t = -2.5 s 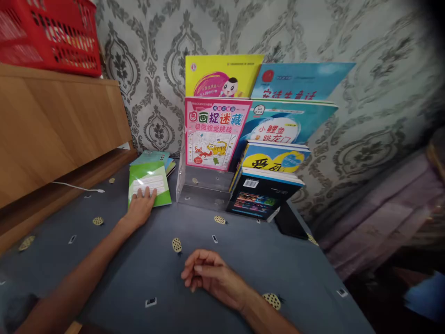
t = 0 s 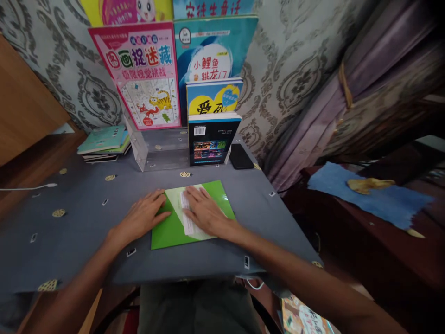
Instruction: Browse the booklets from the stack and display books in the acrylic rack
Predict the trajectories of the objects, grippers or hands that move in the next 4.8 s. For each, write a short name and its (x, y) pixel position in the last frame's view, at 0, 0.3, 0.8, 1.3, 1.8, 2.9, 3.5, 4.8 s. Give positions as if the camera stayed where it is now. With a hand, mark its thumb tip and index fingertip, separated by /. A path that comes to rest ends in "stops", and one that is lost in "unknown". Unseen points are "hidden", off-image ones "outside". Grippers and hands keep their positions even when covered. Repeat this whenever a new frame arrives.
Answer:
left hand: (169, 212)/(164, 210) (169, 212)/(164, 209) (184, 209)/(192, 200) (161, 243)/(164, 235) (157, 265)/(162, 256) (157, 252)/(162, 257) (217, 262)/(223, 246) (212, 196)/(208, 198)
right hand: (184, 209)/(181, 194) (213, 196)/(211, 183) (212, 196)/(211, 184) (200, 213)/(186, 201) (160, 256)/(141, 254) (180, 207)/(174, 193) (210, 187)/(200, 179) (209, 189)/(201, 180)

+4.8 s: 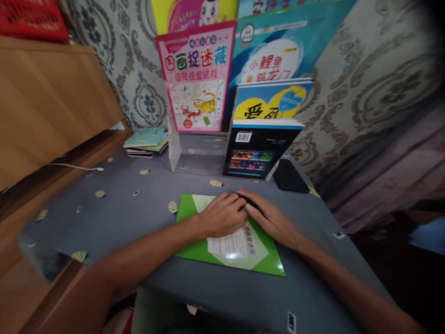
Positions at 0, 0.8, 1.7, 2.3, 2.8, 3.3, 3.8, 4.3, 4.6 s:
green picture puzzle booklet: (226, 232) (224, 232) (225, 231) (223, 233) (221, 230) (220, 230) (219, 229) (220, 229) (216, 224)
left hand: (245, 215)/(240, 215) (241, 218)/(234, 216) (244, 221)/(239, 218) (248, 272)/(246, 239) (247, 267)/(259, 247) (245, 263)/(253, 243) (245, 265)/(254, 243) (245, 265)/(253, 244) (233, 261)/(245, 245)
right hand: (244, 205)/(234, 193) (239, 211)/(232, 198) (243, 208)/(232, 197) (240, 210)/(231, 198) (238, 211)/(229, 200) (238, 213)/(229, 206) stops

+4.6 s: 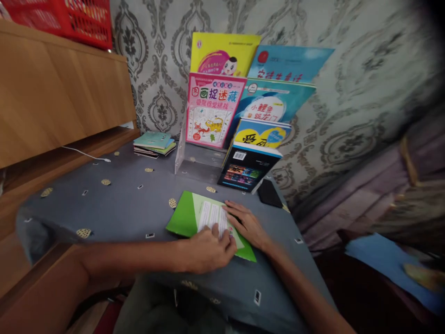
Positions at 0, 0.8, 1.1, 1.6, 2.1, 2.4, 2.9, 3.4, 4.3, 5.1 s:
green picture puzzle booklet: (210, 221) (208, 223) (211, 221) (210, 221) (209, 224) (211, 220) (213, 182) (209, 190) (212, 185) (208, 180)
left hand: (221, 249)/(232, 239) (196, 246)/(216, 249) (198, 245)/(217, 247) (195, 240)/(210, 242) (192, 233)/(206, 240) (191, 226)/(207, 233) (186, 173)/(189, 172) (191, 184)/(195, 182) (190, 180)/(192, 174) (186, 171)/(185, 157)
right hand: (227, 215)/(220, 208) (198, 201)/(196, 191) (216, 206)/(216, 195) (228, 244)/(225, 223) (234, 263)/(226, 242) (240, 252)/(230, 236) (219, 196)/(215, 196) (226, 203)/(221, 203) (232, 199)/(226, 200) (241, 160)/(240, 174)

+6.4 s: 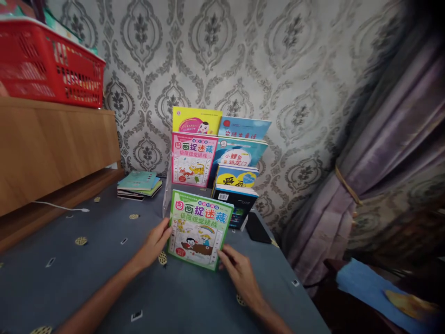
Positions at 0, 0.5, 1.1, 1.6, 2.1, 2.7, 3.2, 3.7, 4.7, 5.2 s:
green picture puzzle booklet: (198, 231) (191, 173) (188, 146) (191, 146) (190, 151) (190, 161) stops
left hand: (174, 229)/(174, 230) (166, 174)/(164, 180) (166, 151)/(168, 153) (169, 150)/(169, 153) (169, 155)/(169, 151) (171, 157)/(172, 159) (176, 162)/(174, 158) (176, 164)/(174, 159) (175, 154)/(177, 149) (175, 147)/(177, 149)
right hand: (217, 250)/(213, 258) (208, 190)/(210, 194) (208, 160)/(207, 162) (210, 160)/(206, 161) (211, 160)/(208, 158) (213, 157)/(212, 150) (214, 156)/(211, 153) (215, 154)/(215, 141) (209, 148)/(210, 136) (214, 142)/(209, 136)

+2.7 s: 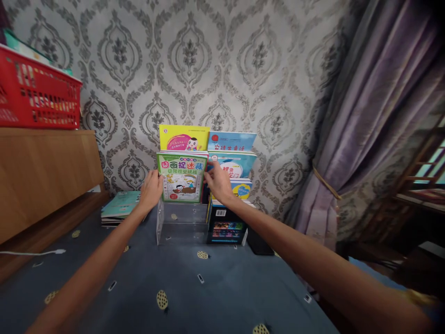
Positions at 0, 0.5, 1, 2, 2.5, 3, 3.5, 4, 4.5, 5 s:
left hand: (161, 176)/(162, 179) (166, 181)/(165, 177) (167, 183)/(165, 177) (165, 173)/(167, 167) (165, 165)/(167, 166) (165, 166)/(167, 168) (164, 172)/(167, 172) (162, 183)/(163, 175) (138, 215)/(131, 203) (130, 217)/(129, 208)
right hand: (206, 173)/(204, 165) (206, 172)/(202, 168) (207, 169)/(206, 157) (200, 164)/(200, 152) (205, 158)/(199, 152) (202, 159)/(198, 152) (202, 161)/(198, 153) (199, 169)/(196, 152) (187, 250)/(174, 245) (177, 275)/(167, 274)

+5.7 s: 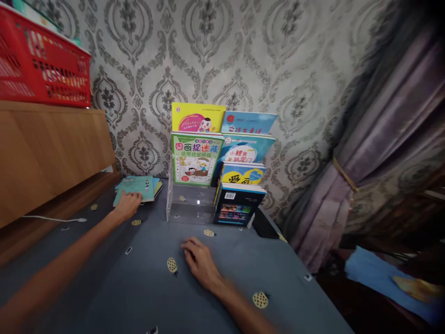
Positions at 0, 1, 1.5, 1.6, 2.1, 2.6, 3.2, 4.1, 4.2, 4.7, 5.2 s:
teal booklet: (135, 190) (128, 216) (155, 282) (163, 291) (173, 281) (183, 280) (183, 277) (185, 271) (186, 275) (201, 287) (194, 285)
left hand: (134, 207)/(141, 199) (124, 241)/(137, 220) (187, 301)/(180, 277) (192, 290)/(186, 272) (155, 254)/(150, 249) (171, 255)/(177, 244) (171, 257)/(176, 244) (189, 325)/(209, 292) (185, 321)/(203, 292) (180, 257)/(183, 251) (180, 241)/(184, 233)
right hand: (187, 251)/(178, 251) (185, 256)/(176, 255) (192, 241)/(184, 238) (195, 239)/(187, 235) (184, 258)/(177, 255) (183, 266)/(186, 245) (203, 256)/(200, 242) (210, 255)/(206, 244) (217, 263)/(213, 252) (237, 331)/(225, 316) (185, 259)/(181, 244)

